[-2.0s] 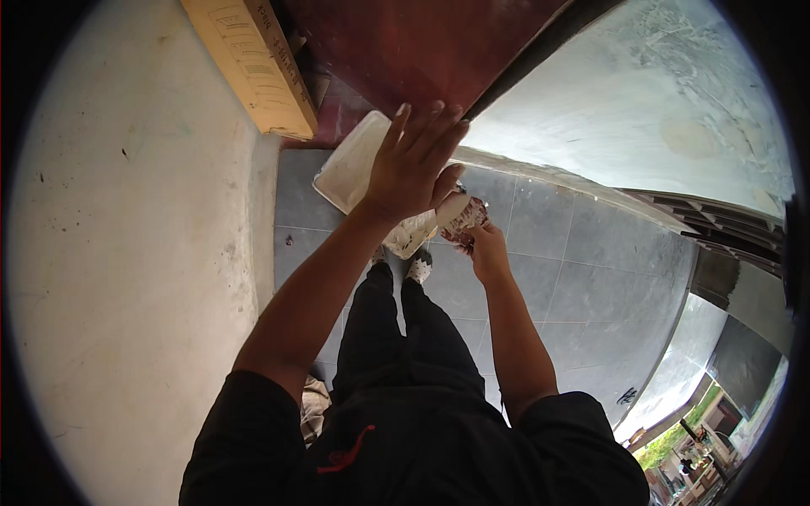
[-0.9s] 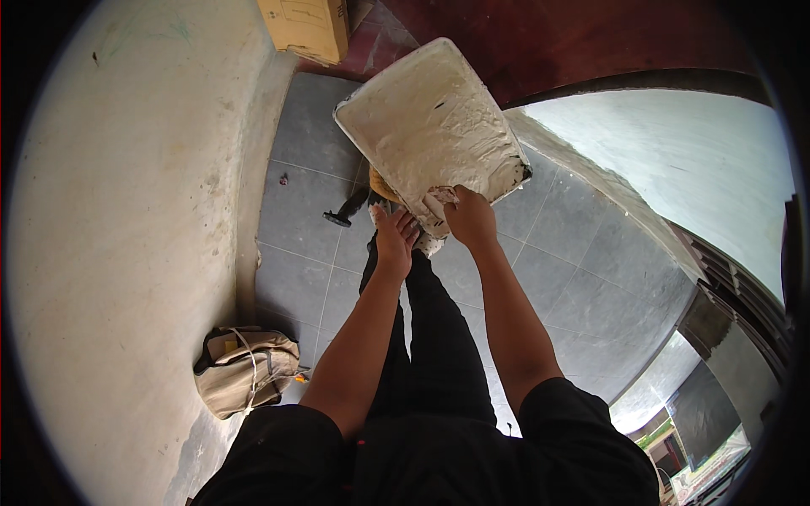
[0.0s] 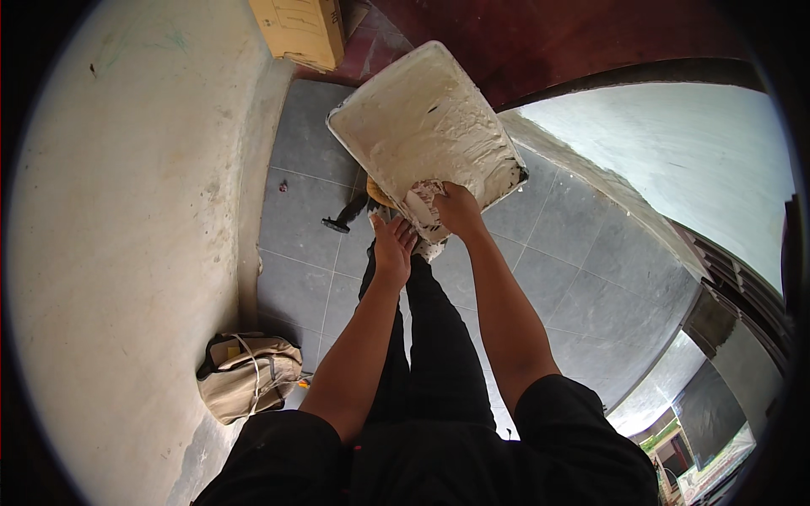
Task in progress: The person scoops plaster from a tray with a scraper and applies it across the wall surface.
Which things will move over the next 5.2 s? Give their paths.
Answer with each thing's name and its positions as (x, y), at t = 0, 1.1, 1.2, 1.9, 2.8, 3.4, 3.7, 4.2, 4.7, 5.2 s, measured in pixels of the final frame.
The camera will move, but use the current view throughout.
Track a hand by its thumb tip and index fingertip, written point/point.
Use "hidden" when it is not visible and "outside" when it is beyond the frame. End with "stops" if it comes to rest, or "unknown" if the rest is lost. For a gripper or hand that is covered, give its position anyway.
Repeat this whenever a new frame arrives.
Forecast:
plaster-covered red scraper: (424, 202) (542, 198) (559, 198) hidden hidden hidden hidden hidden hidden hidden
left hand: (369, 215)/(402, 215) (366, 182)/(393, 175) (367, 172)/(395, 165) unknown
right hand: (437, 197)/(439, 195) (559, 211)/(545, 186) (571, 213)/(558, 186) unknown

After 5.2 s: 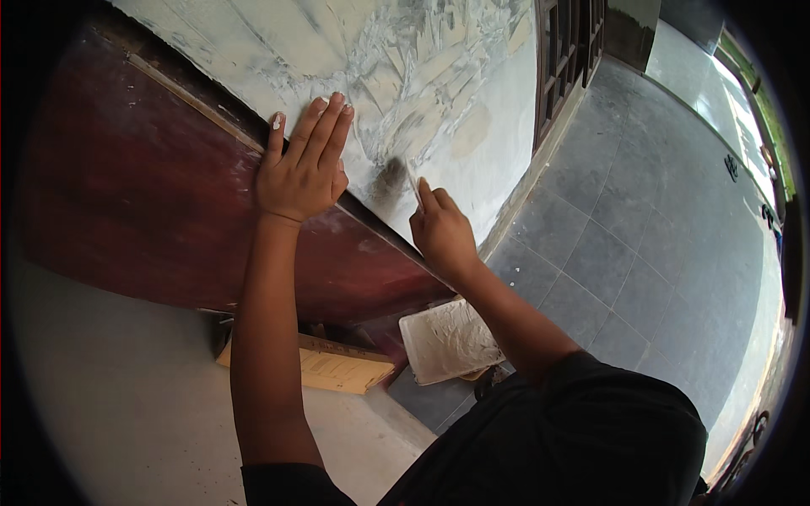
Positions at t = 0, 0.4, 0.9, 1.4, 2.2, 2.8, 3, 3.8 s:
plaster-covered red scraper: (415, 186) (369, 234) (462, 151) (374, 214) (470, 158) (473, 158) (408, 183) (398, 255)
right hand: (417, 216)/(423, 181) (377, 258)/(381, 224) (471, 159)/(462, 161) (377, 256)/(383, 219) (471, 184)/(479, 157) (473, 183)/(482, 156) (400, 210)/(413, 180) (409, 278)/(406, 248)

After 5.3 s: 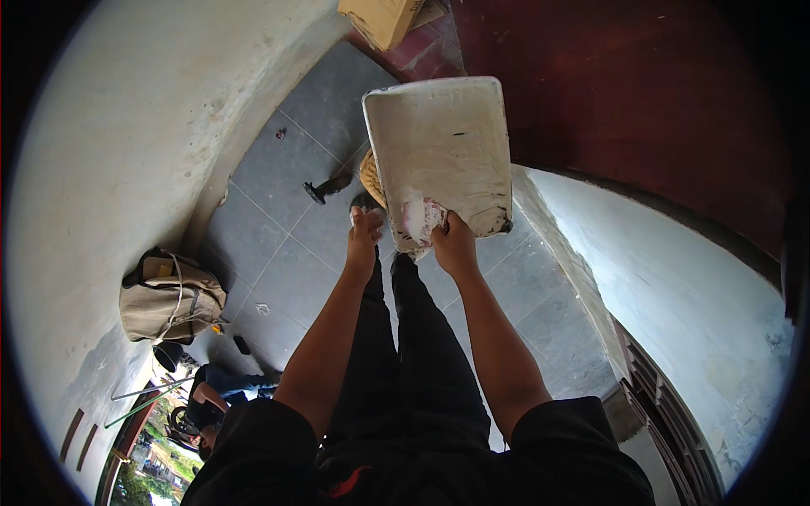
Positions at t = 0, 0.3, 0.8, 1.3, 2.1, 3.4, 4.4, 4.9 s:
plaster-covered red scraper: (424, 219) (423, 213) (416, 212) (415, 207) (418, 224) (488, 224) (743, 415) hidden
left hand: (353, 208)/(379, 212) (354, 206)/(384, 214) (356, 202)/(388, 214) (358, 203)/(387, 215) (355, 204)/(389, 216) (356, 191)/(376, 195) unknown
right hand: (437, 228)/(440, 223) (435, 221)/(437, 217) (430, 218)/(433, 215) (431, 211)/(431, 209) (431, 225)/(434, 224) (503, 237)/(496, 217) (731, 427)/(743, 405) unknown

